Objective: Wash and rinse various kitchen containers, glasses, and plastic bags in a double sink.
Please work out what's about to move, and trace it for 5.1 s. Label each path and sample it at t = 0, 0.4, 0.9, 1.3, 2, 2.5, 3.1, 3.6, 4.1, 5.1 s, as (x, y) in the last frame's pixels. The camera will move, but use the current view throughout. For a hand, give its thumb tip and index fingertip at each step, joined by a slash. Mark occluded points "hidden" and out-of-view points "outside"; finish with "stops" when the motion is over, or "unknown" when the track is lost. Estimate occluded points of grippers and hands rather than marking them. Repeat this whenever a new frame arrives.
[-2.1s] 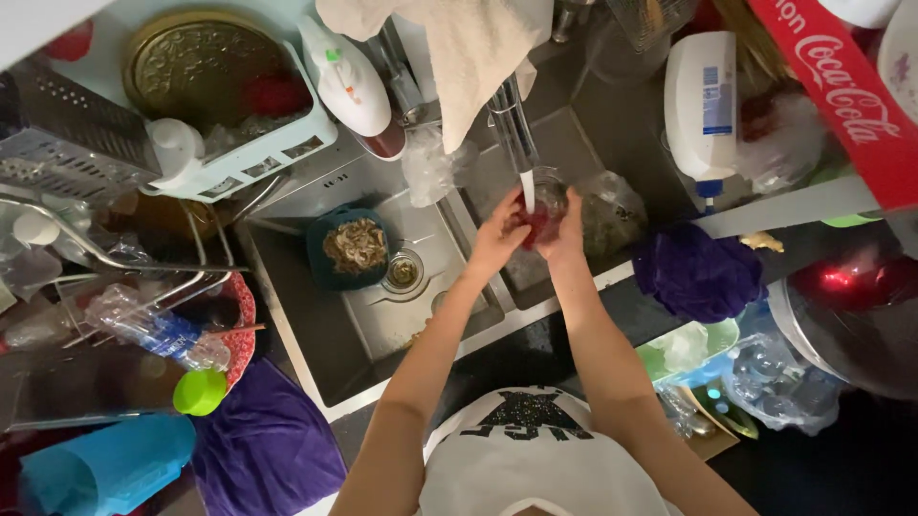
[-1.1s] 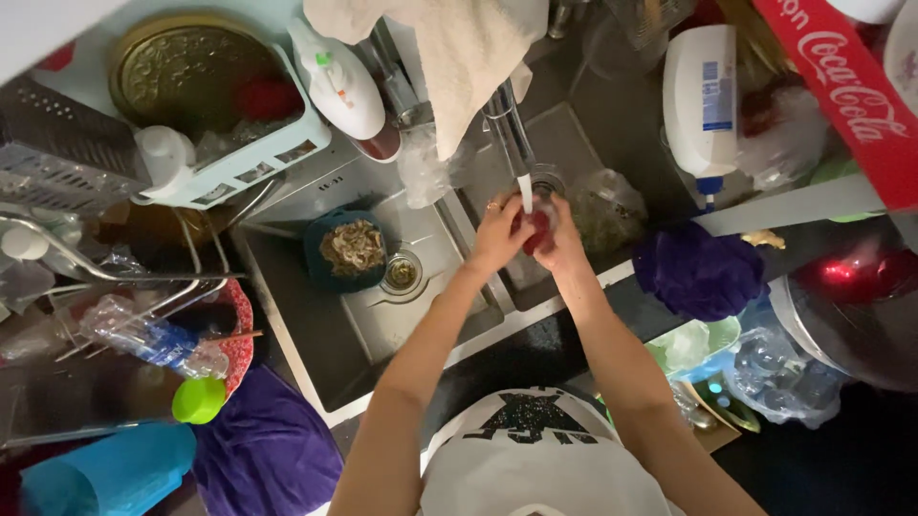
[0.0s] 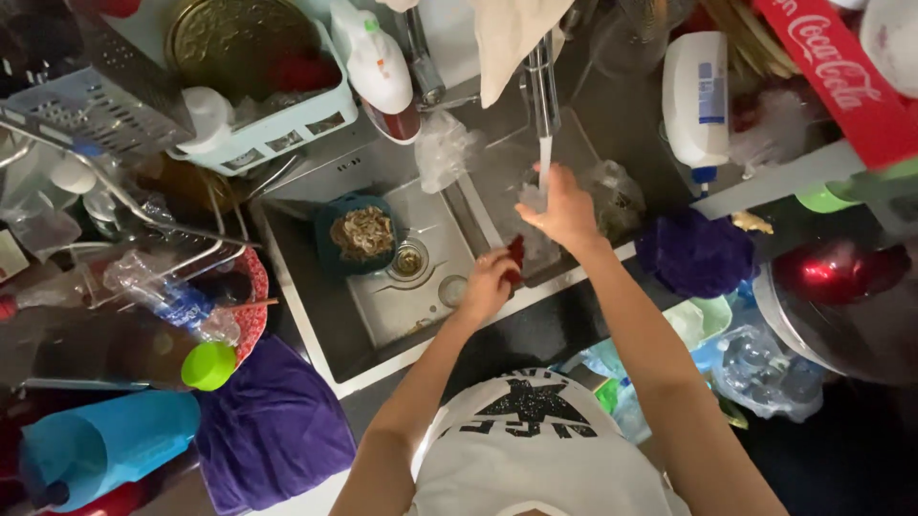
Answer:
clear drinking glass: (536, 196) (546, 187) (513, 272) (544, 253) (814, 510) outside outside outside hidden hidden
red scrubbing sponge: (514, 261) (530, 286) stops
clear glass with yellow print: (453, 291) (446, 284) hidden hidden (538, 232) (546, 228) (559, 238) (573, 241) (587, 234) (541, 247)
left hand: (505, 276)/(514, 266) (467, 303)/(481, 275) (482, 294)/(475, 266) (498, 259)/(504, 231) (540, 243)/(544, 192) (555, 231)/(535, 200) (564, 247)/(550, 199) (579, 246)/(560, 197) (586, 223)/(542, 216) (530, 217)/(510, 201)
right hand: (520, 208)/(538, 167) (529, 199)/(554, 155) (506, 258)/(504, 236) (541, 237)/(531, 198) (822, 500)/(833, 486) unknown

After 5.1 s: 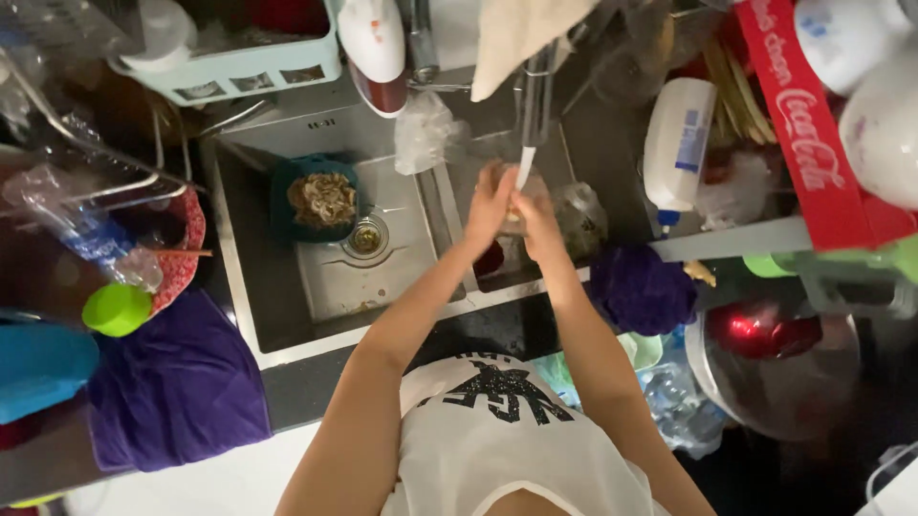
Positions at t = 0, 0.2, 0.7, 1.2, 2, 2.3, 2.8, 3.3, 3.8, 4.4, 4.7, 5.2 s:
clear glass with yellow print: (518, 205) (507, 213) (508, 222) (486, 238) (481, 250) (496, 285) (470, 292) (430, 288) (320, 292) (101, 283) (79, 282) (57, 280)
black juicer pusher: hidden hidden hidden hidden hidden hidden hidden hidden (143, 230) (68, 322) (95, 387) (192, 299)
left hand: (512, 176)/(495, 161) (521, 198)/(492, 177) (492, 220)/(492, 191) (470, 167)/(464, 139) (471, 117)/(472, 106) (482, 130)/(478, 125) (251, 270)/(241, 255) (211, 211)/(196, 198) (164, 259)/(145, 234) (125, 341)/(51, 331) (147, 398)/(69, 385) (189, 293)/(147, 274)
right hand: (517, 190)/(516, 176) (527, 192)/(526, 189) (499, 222)/(522, 185) (487, 240)/(504, 208) (500, 248)/(520, 202) (516, 242)/(508, 249) (526, 220)/(483, 244) (509, 231)/(477, 231) (407, 235)/(398, 247) (185, 216)/(228, 230) (169, 209)/(211, 226) (179, 191)/(192, 242)

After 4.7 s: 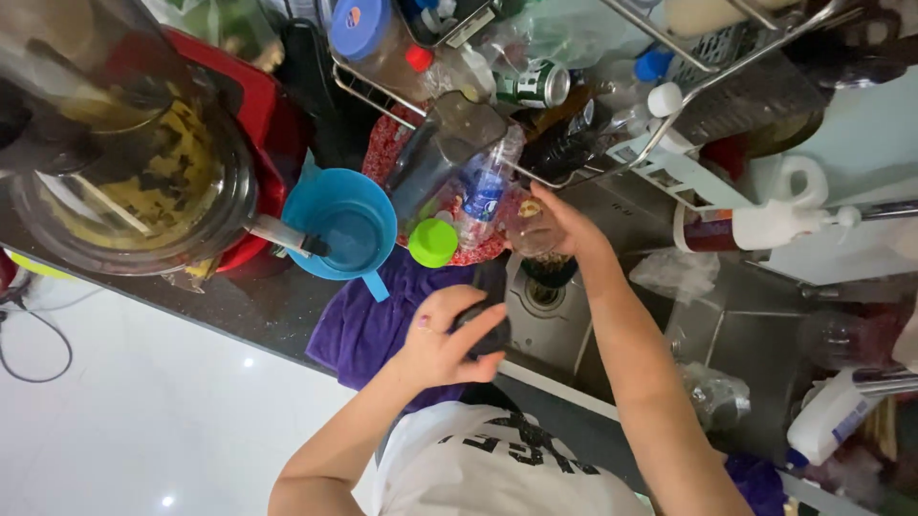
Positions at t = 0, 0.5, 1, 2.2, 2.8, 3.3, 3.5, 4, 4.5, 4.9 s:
red scrubbing sponge: (592, 388) (592, 388) (592, 388) (592, 388) (592, 388) (592, 388) (592, 388) (560, 376) (659, 348) (658, 343)
clear glass with yellow print: (534, 225) (521, 212) (520, 204) (528, 165) (498, 159) stops
black juicer pusher: (485, 312) (518, 276) (525, 265) (495, 264) (506, 276) (608, 340) (607, 344) (677, 341) (661, 345) (656, 343)
left hand: (495, 349)/(498, 308) (517, 267)/(511, 229) (516, 235)/(509, 205) (478, 232)/(468, 213) (498, 247)/(493, 226) (627, 332)/(632, 299) (632, 335)/(634, 303) (681, 365)/(696, 322) (647, 361)/(685, 326) (664, 369)/(693, 324)
right hand: (533, 184)/(513, 206) (546, 178)/(497, 205) (541, 165)/(516, 197) (498, 182)/(537, 134) (578, 216)/(593, 203) (710, 273)/(731, 265) (666, 325)/(699, 320) (580, 349)/(581, 338) (655, 345)/(680, 334) (669, 341)/(663, 333)

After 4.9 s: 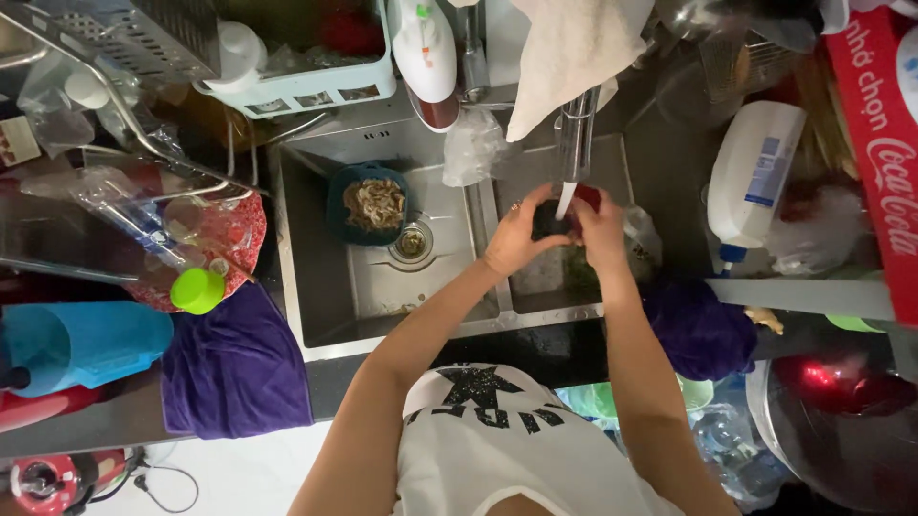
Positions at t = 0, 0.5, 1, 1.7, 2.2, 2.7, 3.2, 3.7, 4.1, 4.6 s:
red scrubbing sponge: (585, 202) (594, 209) (611, 213) (638, 220) (631, 215) (624, 210) (618, 206) (567, 196) (527, 189) (480, 256)
black juicer pusher: (554, 218) (562, 219) (559, 225) (593, 214) (574, 197) (570, 202) (592, 207) (540, 241) (488, 274) (340, 349)
left hand: (566, 241)/(544, 183) (575, 244)/(564, 182) (571, 246)/(557, 214) (575, 271)/(586, 222) (556, 211)/(560, 206) (542, 208)/(560, 216) (583, 243)/(574, 214) (599, 227)/(600, 184) (491, 283)/(480, 256) (354, 348)/(324, 332)
right hand: (576, 199)/(575, 193) (589, 187)/(584, 186) (577, 219)/(566, 206) (615, 183)/(598, 186) (581, 211)/(589, 191) (587, 185)/(597, 160) (596, 178)/(619, 154) (569, 194)/(580, 178) (541, 177)/(541, 175) (540, 160)/(534, 154)

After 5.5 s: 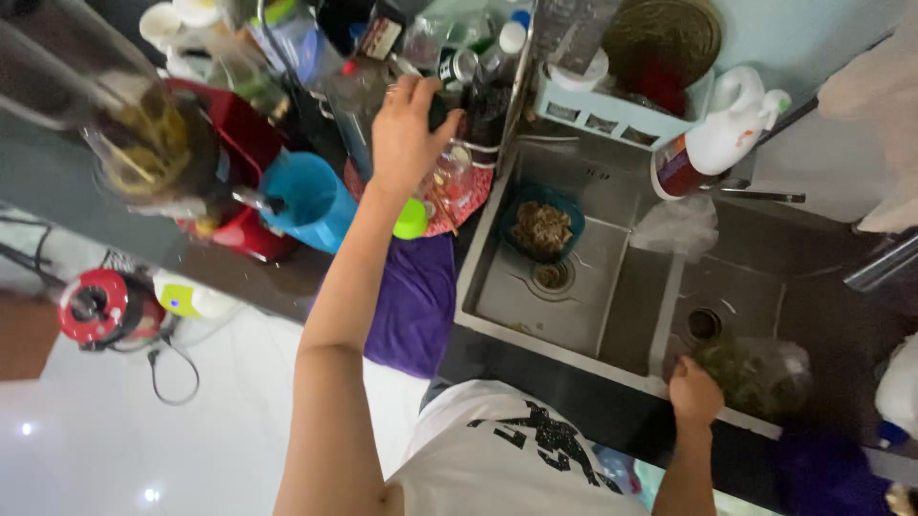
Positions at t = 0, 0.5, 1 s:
left hand: (454, 112)/(435, 85) (459, 96)/(438, 72) (547, 343)/(560, 313)
right hand: (681, 363)/(683, 356) (692, 370)/(697, 363) (700, 379)/(698, 380)

